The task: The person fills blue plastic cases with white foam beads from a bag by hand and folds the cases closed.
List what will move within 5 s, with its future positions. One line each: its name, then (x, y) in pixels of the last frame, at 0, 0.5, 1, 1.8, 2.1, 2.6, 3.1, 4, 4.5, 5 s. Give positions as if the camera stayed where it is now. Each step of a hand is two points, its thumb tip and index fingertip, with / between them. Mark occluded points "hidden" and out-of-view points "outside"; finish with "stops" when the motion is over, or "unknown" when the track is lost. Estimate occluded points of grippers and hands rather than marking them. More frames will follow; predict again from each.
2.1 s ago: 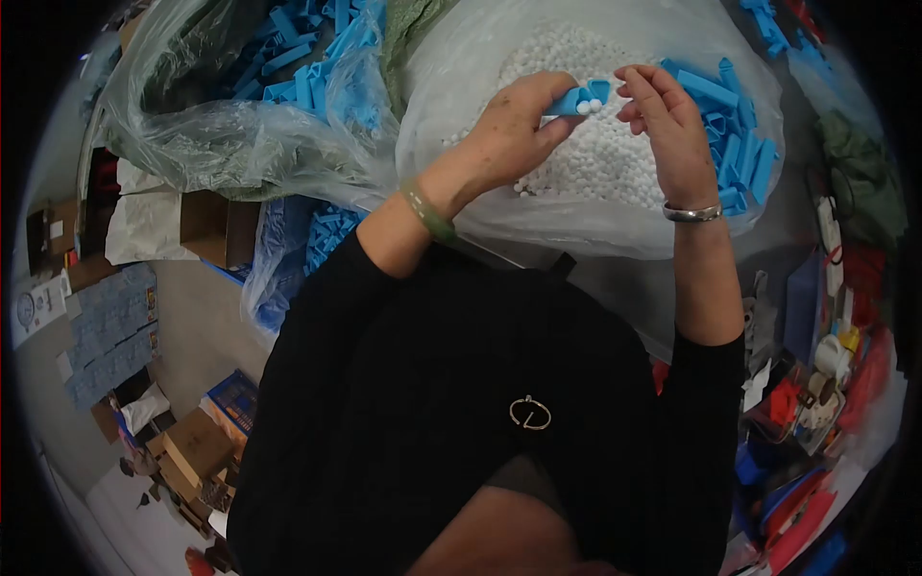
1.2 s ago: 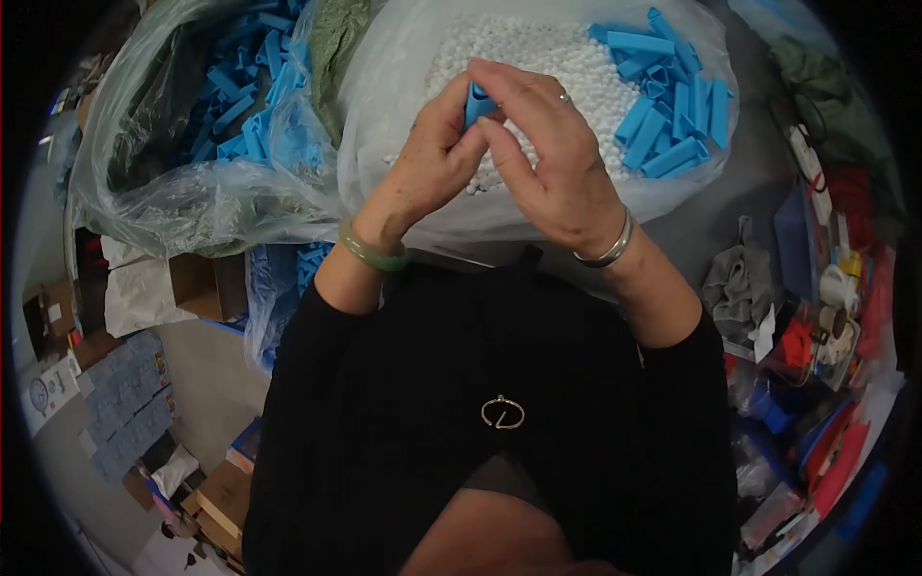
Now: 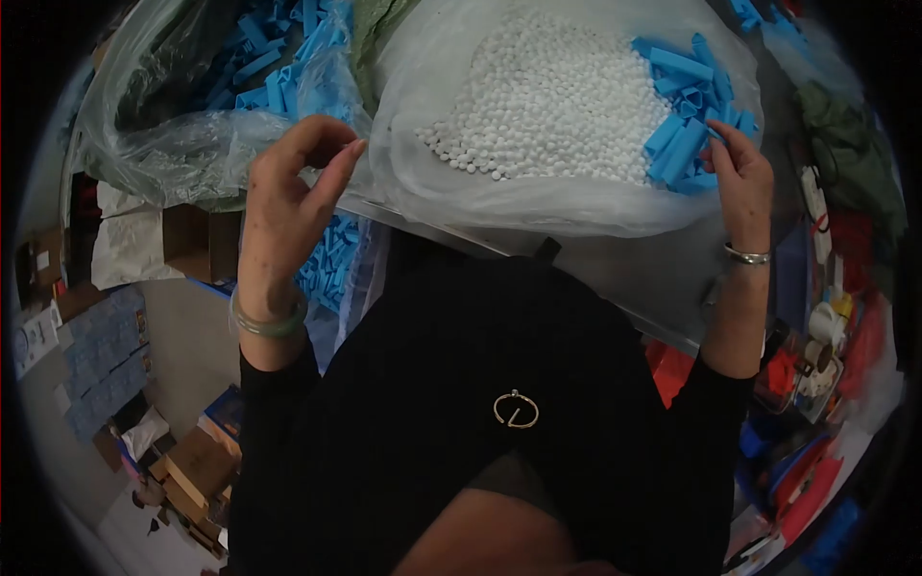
blue plastic case: hidden hidden (501, 73) (531, 86) (483, 104) hidden hidden hidden hidden hidden
blue plastic case: hidden hidden hidden hidden hidden hidden hidden hidden (548, 99) (505, 109)
left hand: (360, 148)/(351, 139) (400, 141)/(390, 138) (438, 117)/(431, 107) (543, 105)/(538, 92) (499, 123)/(494, 96) (295, 204)/(282, 187) (346, 164)/(340, 146) (372, 139)/(367, 123) (533, 130)/(537, 65) (479, 105)/(478, 59)
right hand: (707, 135)/(700, 129) (603, 110)/(608, 102) (498, 41)/(500, 36) (548, 114)/(544, 73) (549, 123)/(543, 79) (675, 99)/(695, 111) (662, 91)/(685, 99) (490, 58)/(498, 63) (565, 65)/(587, 102) (507, 94)/(522, 107)

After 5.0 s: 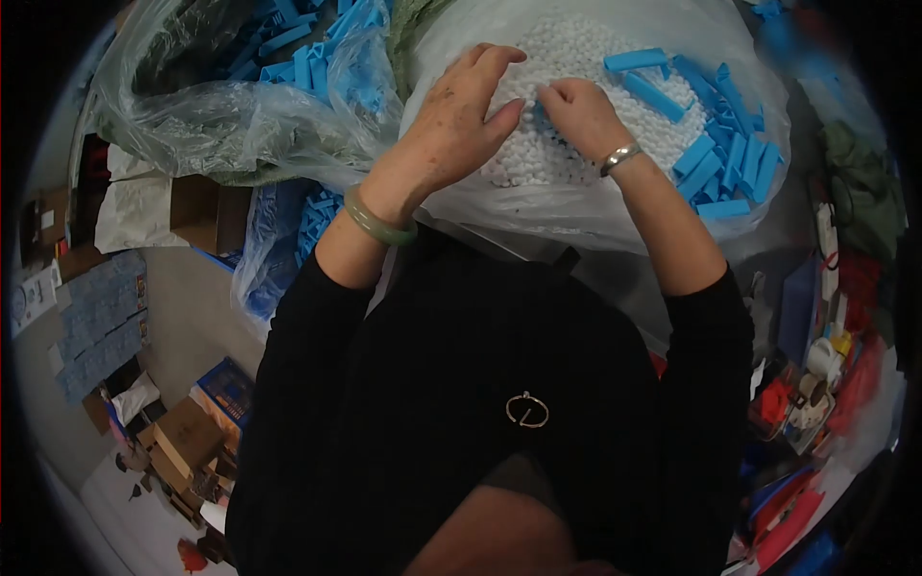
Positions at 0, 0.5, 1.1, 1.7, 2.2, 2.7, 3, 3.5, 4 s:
blue plastic case: (540, 112) (578, 117) (588, 118) (553, 86) (530, 67) (559, 97) (547, 105) (289, 210) hidden
left hand: (520, 108)/(525, 60) (581, 145)/(577, 122) (590, 139)/(582, 128) unknown
right hand: (545, 98)/(557, 112) (605, 88)/(594, 95) (636, 103)/(609, 98) (616, 119)/(630, 125) (547, 56)/(543, 73) (587, 99)/(576, 66) (582, 130)/(570, 71) (709, 113)/(693, 89) (605, 94)/(608, 96)

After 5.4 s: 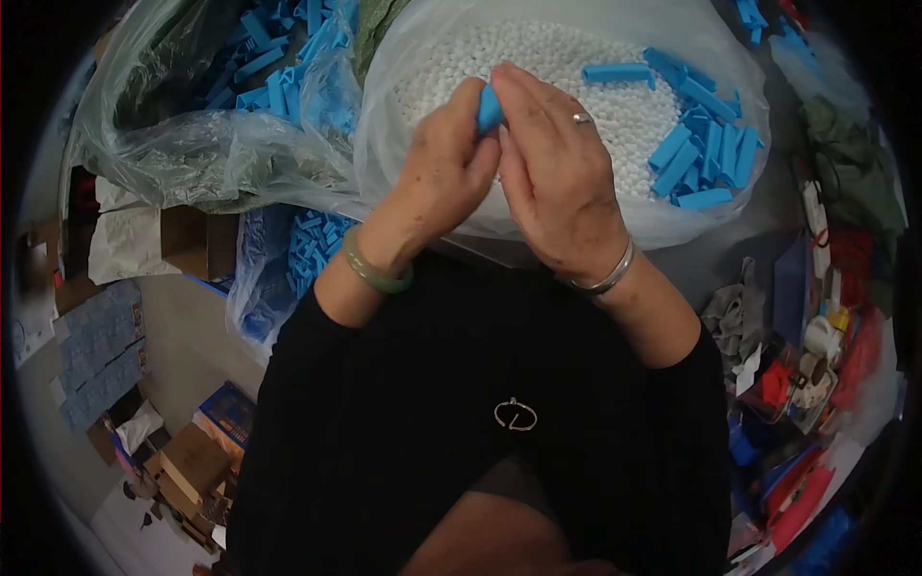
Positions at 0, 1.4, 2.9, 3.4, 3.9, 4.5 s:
blue plastic case: (617, 72) (580, 124) (503, 99) (524, 128) (277, 238) hidden
left hand: (501, 129)/(494, 107) (344, 144)/(338, 151) (533, 116)/(525, 84) (543, 128)/(543, 99) (255, 228)/(243, 201) (279, 169)/(276, 160)
right hand: (508, 132)/(502, 72) (583, 132)/(597, 129) (539, 76)/(533, 89) (523, 143)/(527, 68) (716, 173)/(726, 170) (708, 164)/(713, 149)

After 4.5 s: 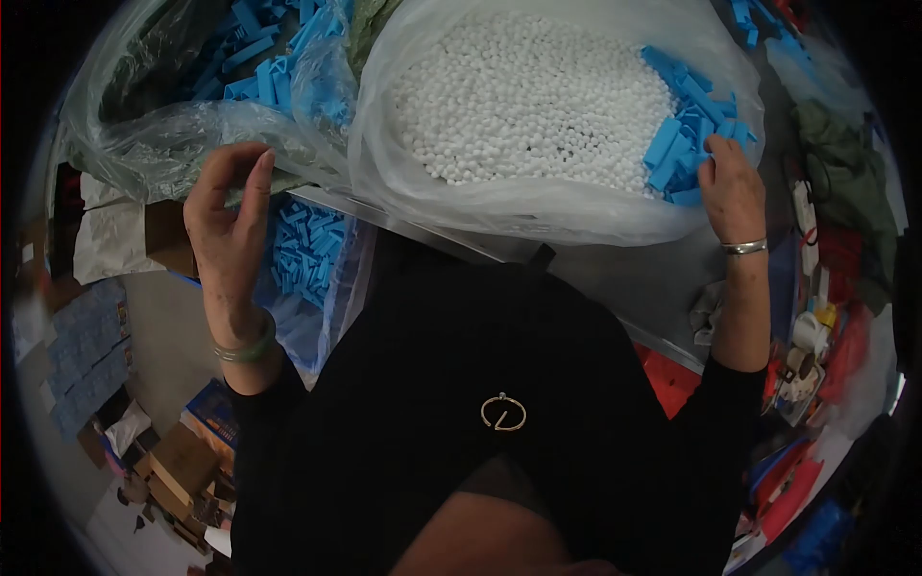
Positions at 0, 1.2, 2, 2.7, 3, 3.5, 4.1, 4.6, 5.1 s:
blue plastic case: hidden hidden (541, 97) (507, 105) (514, 95) (267, 256) hidden hidden hidden
blue plastic case: hidden hidden hidden (683, 176) (683, 176) (683, 176) (654, 120) (566, 91) (449, 74)
left hand: (270, 161)/(267, 151) (297, 144)/(296, 140) (559, 127)/(555, 92) (545, 125)/(533, 110) (557, 117)/(549, 100) (226, 227)/(207, 209) (291, 154)/(286, 143) (308, 150)/(305, 143) (367, 115)/(363, 100)
right hand: (703, 163)/(708, 149) (555, 28)/(560, 29) (554, 69)/(546, 75) (539, 154)/(546, 91) (565, 152)/(570, 83) (687, 134)/(692, 126) (658, 78)/(650, 66) (584, 70)/(588, 64) (485, 48)/(482, 57)

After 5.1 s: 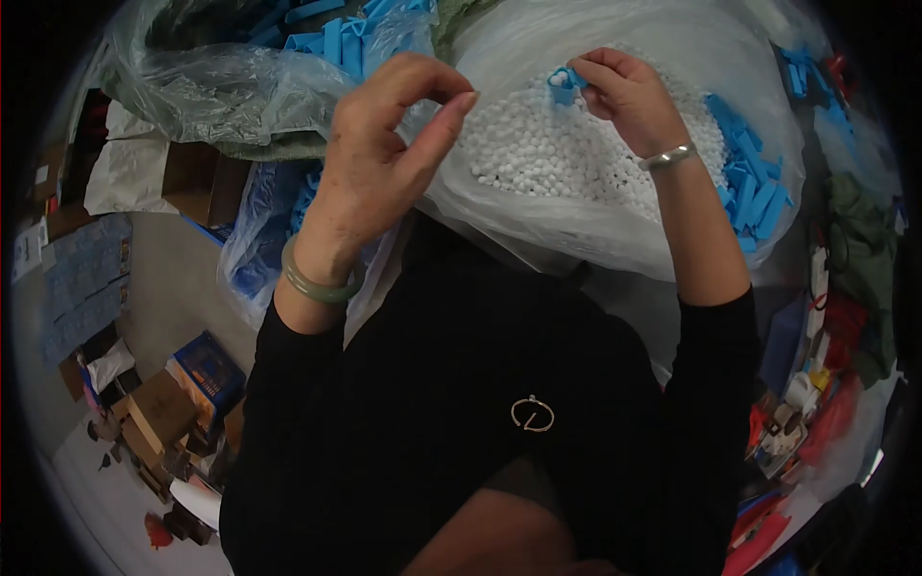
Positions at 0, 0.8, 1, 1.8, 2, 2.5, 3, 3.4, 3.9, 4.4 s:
blue plastic case: (563, 88) (635, 120) (671, 153) (367, 146) hidden hidden hidden hidden hidden hidden
blue plastic case: hidden hidden hidden hidden (709, 207) (693, 192) (711, 146) (665, 118) (594, 86) (631, 131)
clear plastic bag of white foam beads: (606, 127) (606, 127) (606, 127) (606, 127) (606, 127) (609, 125) (637, 135) (628, 134) (616, 132) (622, 126)
left hand: (466, 103)/(465, 87) (614, 124)/(606, 109) (635, 145)/(628, 132) (392, 165)/(379, 142) (299, 179)/(276, 166) (471, 143)/(453, 150) (546, 65)/(543, 112) (534, 86)/(530, 134) (497, 119)/(488, 140) (621, 166)/(627, 114)
right hand: (575, 64)/(567, 71) (681, 115)/(668, 95) (686, 123)/(664, 99) (713, 183)/(723, 158) (729, 200)/(735, 190) (712, 157)/(709, 152) (716, 135)/(715, 136) (638, 108)/(642, 114) (622, 68)/(618, 96) (675, 119)/(664, 142)

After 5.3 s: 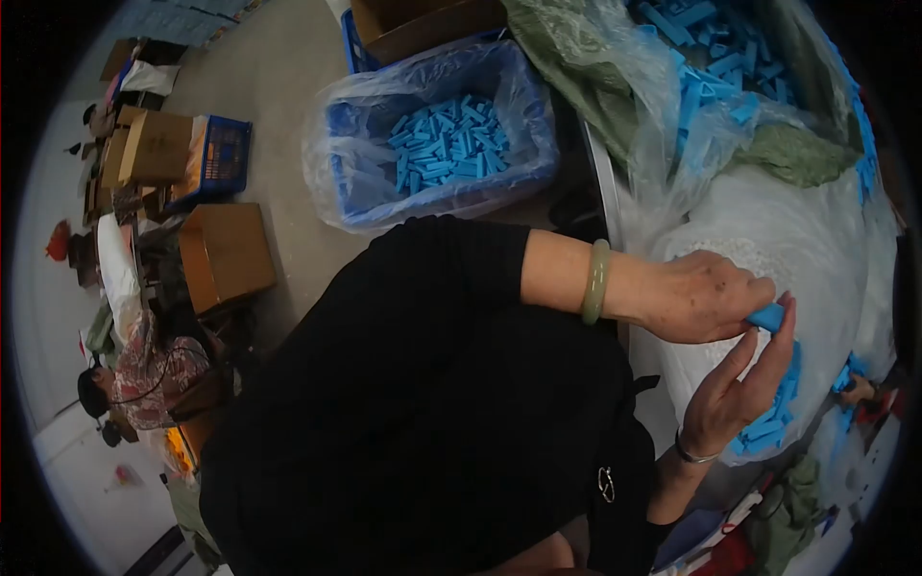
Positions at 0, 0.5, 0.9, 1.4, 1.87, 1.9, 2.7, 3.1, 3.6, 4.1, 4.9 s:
blue plastic case: hidden hidden (729, 439) (729, 439) (729, 439) (729, 439) hidden hidden (768, 330) (757, 335) (757, 328)
left hand: (738, 332)/(749, 305) (498, 146)/(499, 107) (657, 325)/(723, 344) (733, 247)/(741, 259) (755, 241)/(772, 259) (745, 238)/(762, 256) (708, 346)/(733, 340) (722, 332)/(741, 323) (748, 336)/(776, 320) (756, 351)/(763, 347) (745, 335)/(764, 335)
right hand: (754, 333)/(792, 297) (708, 352)/(734, 333) (658, 384)/(704, 373) (683, 404)/(692, 403) (696, 417)/(711, 414) (689, 416)/(705, 413) (748, 408)/(747, 413) (765, 292)/(756, 298) (794, 349)/(782, 349) (782, 354)/(775, 344) (744, 371)/(785, 358)

